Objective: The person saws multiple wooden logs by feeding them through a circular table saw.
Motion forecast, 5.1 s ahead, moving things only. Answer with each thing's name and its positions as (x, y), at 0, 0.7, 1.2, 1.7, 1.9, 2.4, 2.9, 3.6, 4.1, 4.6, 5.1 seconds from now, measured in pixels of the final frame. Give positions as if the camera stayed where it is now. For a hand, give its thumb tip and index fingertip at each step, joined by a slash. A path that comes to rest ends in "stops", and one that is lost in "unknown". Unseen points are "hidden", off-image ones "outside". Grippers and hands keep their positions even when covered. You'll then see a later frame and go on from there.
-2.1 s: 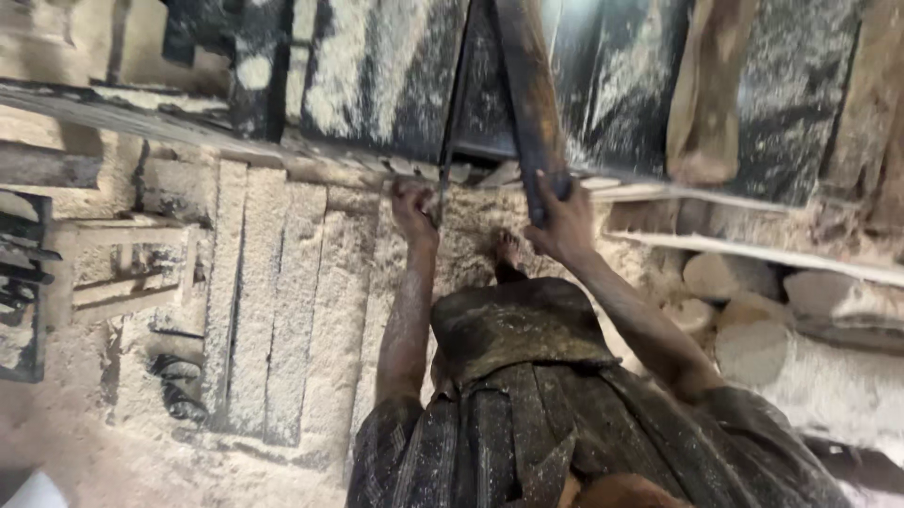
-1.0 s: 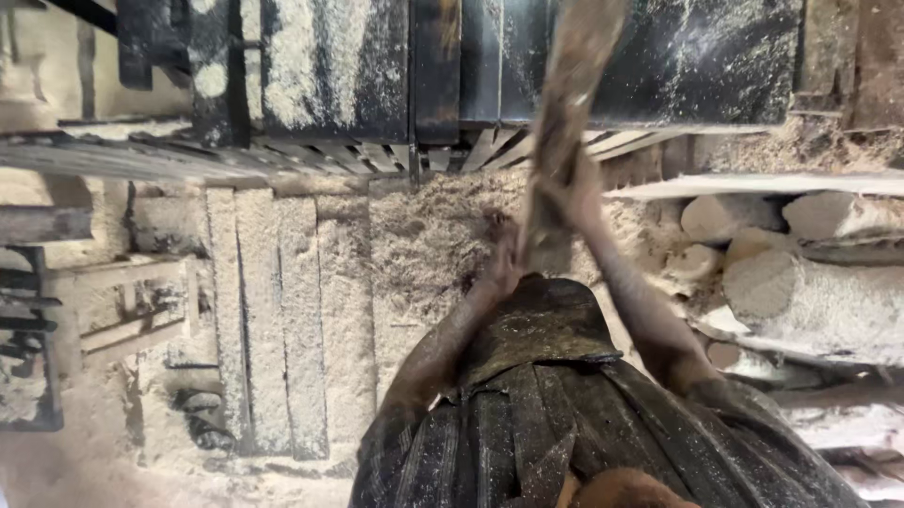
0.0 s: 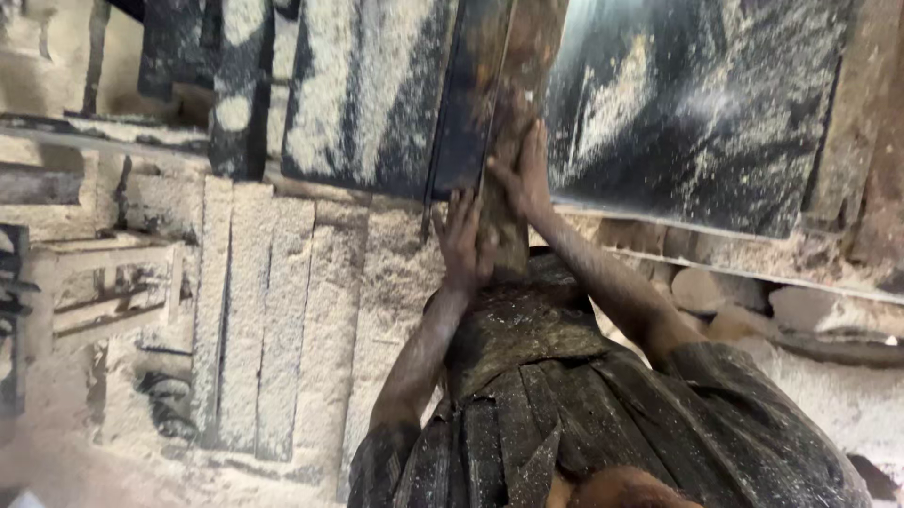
brown flat-sided log: (523, 92) (539, 48) outside outside outside hidden hidden hidden hidden hidden hidden
green mossy log: hidden hidden hidden hidden outside outside (734, 280) (561, 292) (490, 356) (491, 348) (482, 317)
left hand: (489, 233)/(478, 196) (493, 197)/(480, 170) (541, 21)/(529, 10) (601, 154)/(564, 122) (667, 190)/(631, 148) (686, 211)/(662, 165) (578, 401)/(578, 310) (513, 390)/(528, 383) outside/(470, 491) outside/(480, 479) outside/(468, 450)
right hand: (490, 160)/(541, 121) (539, 209)/(536, 199) (599, 63)/(623, 46) outside outside (847, 226)/outside (586, 334)/(634, 320) (530, 428)/(583, 366) outside/(516, 469) outside/(521, 447) (448, 496)/(508, 420)

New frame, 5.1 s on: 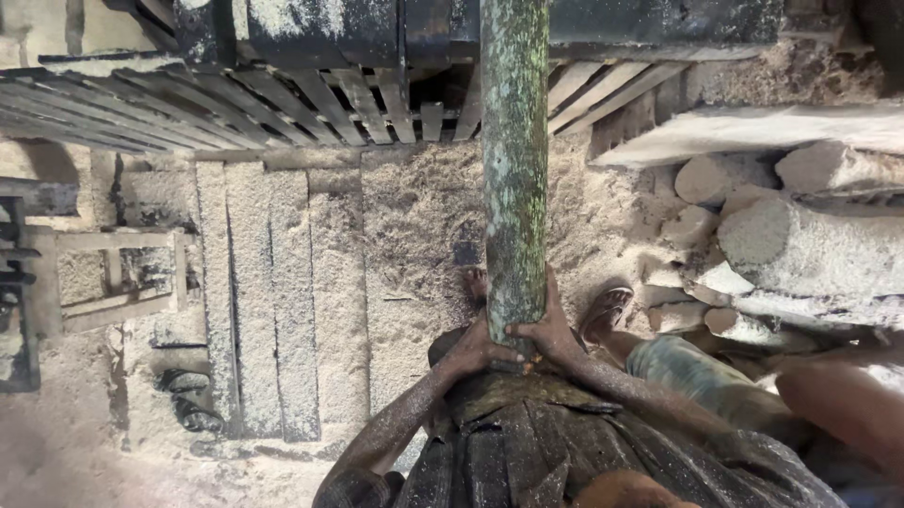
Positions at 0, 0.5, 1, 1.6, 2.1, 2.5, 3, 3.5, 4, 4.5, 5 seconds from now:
green mossy log: (516, 141) (511, 73) outside outside outside outside outside outside (585, 96) (533, 249) (530, 246)
left hand: (526, 359)/(515, 295) (513, 302)/(504, 243) (518, 228)/(513, 198) (523, 138)/(507, 118) (530, 14)/(513, 4) outside (514, 87)/(479, 45) (528, 213)/(513, 196) (548, 230)/(531, 201) (524, 437)/(498, 362) (526, 433)/(500, 354)
right hand: (501, 333)/(552, 261) (493, 276)/(542, 205) (499, 192)/(549, 133) (508, 100)/(553, 30) outside outside (519, 90)/(517, 74) (735, 60)/(728, 58) (550, 176)/(611, 130) (513, 407)/(567, 336) (512, 396)/(567, 330)

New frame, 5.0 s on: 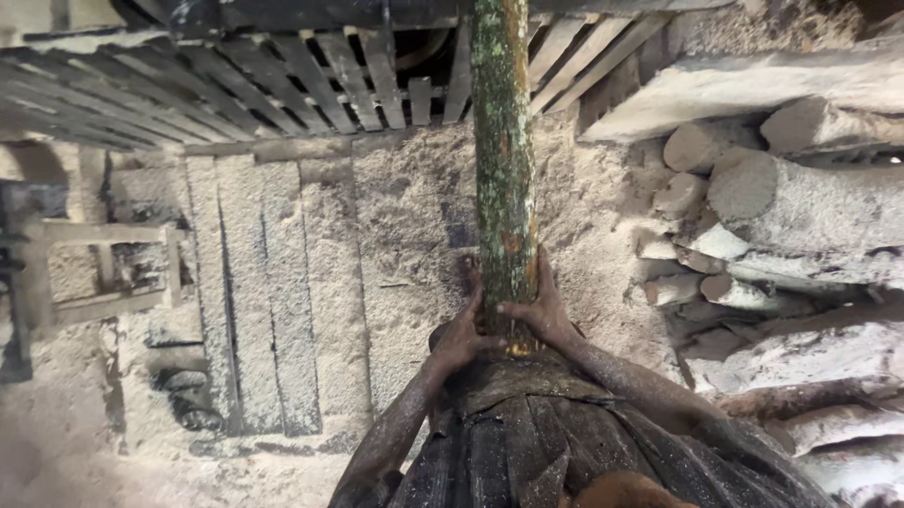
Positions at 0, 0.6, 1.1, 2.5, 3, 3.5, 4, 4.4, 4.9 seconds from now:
dark wooden guide fence: (418, 13) (418, 13) (418, 13) (418, 13) (418, 13) outside outside stops
green mossy log: (504, 148) (516, 114) (521, 37) outside outside outside outside (544, 85) (479, 132)
left hand: (509, 346)/(480, 275) (515, 330)/(486, 255) (511, 274)/(486, 208) outside (386, 118)/(372, 119) outside (446, 93)/(396, 71) (549, 235)/(542, 209) (494, 311)/(470, 266)
right hand: (494, 310)/(547, 246) (505, 297)/(554, 232) (503, 234)/(556, 171) outside outside outside outside (525, 139)/(574, 73) (454, 204)/(501, 136)

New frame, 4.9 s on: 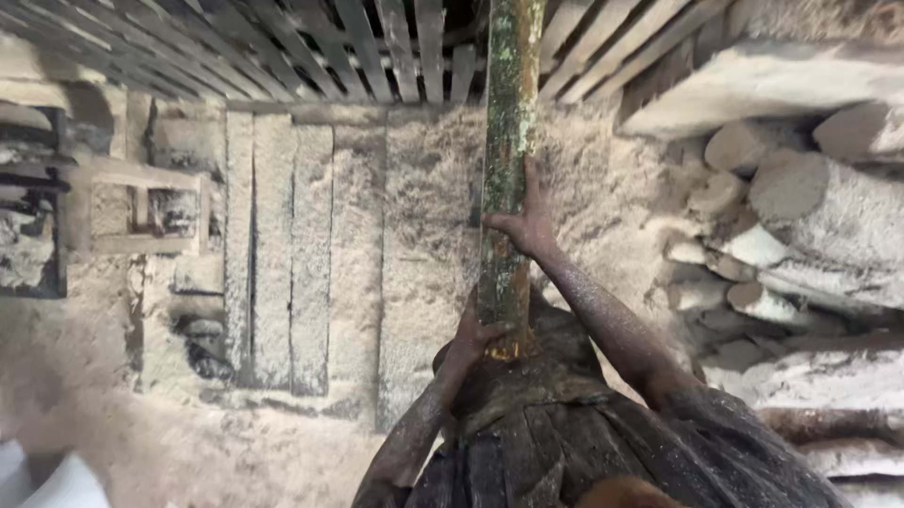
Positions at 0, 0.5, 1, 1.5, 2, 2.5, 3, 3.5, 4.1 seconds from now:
green mossy log: (510, 148) (505, 116) (487, 25) outside outside outside hidden hidden hidden
dark brown curved log: outside outside outside outside outside outside outside outside (598, 20)
left hand: (512, 325)/(490, 276) (508, 327)/(480, 275) (497, 246)/(474, 203) (494, 136)/(446, 105) (520, 34)/outside outside (570, 30)/(533, 12) (666, 104)/(602, 54) (569, 137)/(584, 139)
right hand: (479, 216)/(531, 150) (477, 207)/(530, 141) (462, 122)/(516, 47) (469, 41)/outside (556, 95)/(566, 72) outside outside (722, 105)/(709, 95) (578, 182)/(633, 86)

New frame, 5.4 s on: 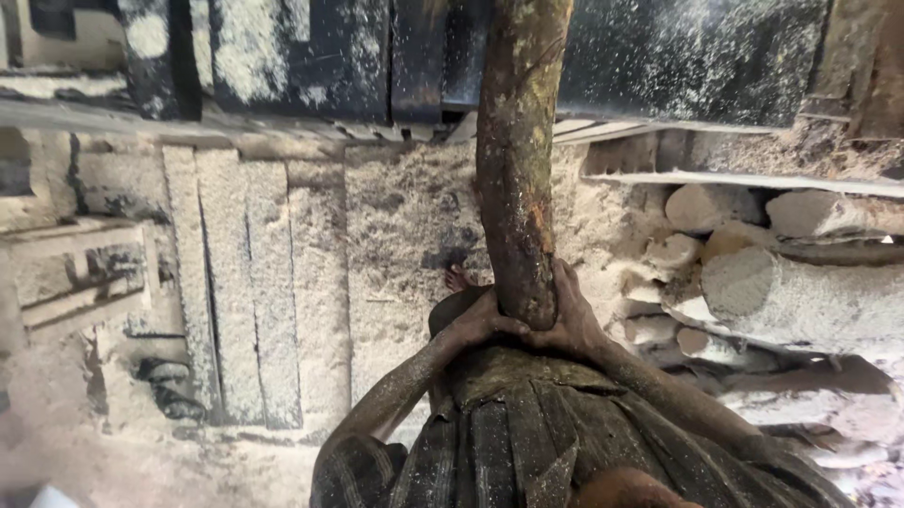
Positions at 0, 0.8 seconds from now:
dark brown curved log: (517, 134) (518, 46)
left hand: (525, 334)/(527, 276) (513, 253)/(518, 215)
right hand: (525, 339)/(560, 254) (505, 265)/(545, 178)

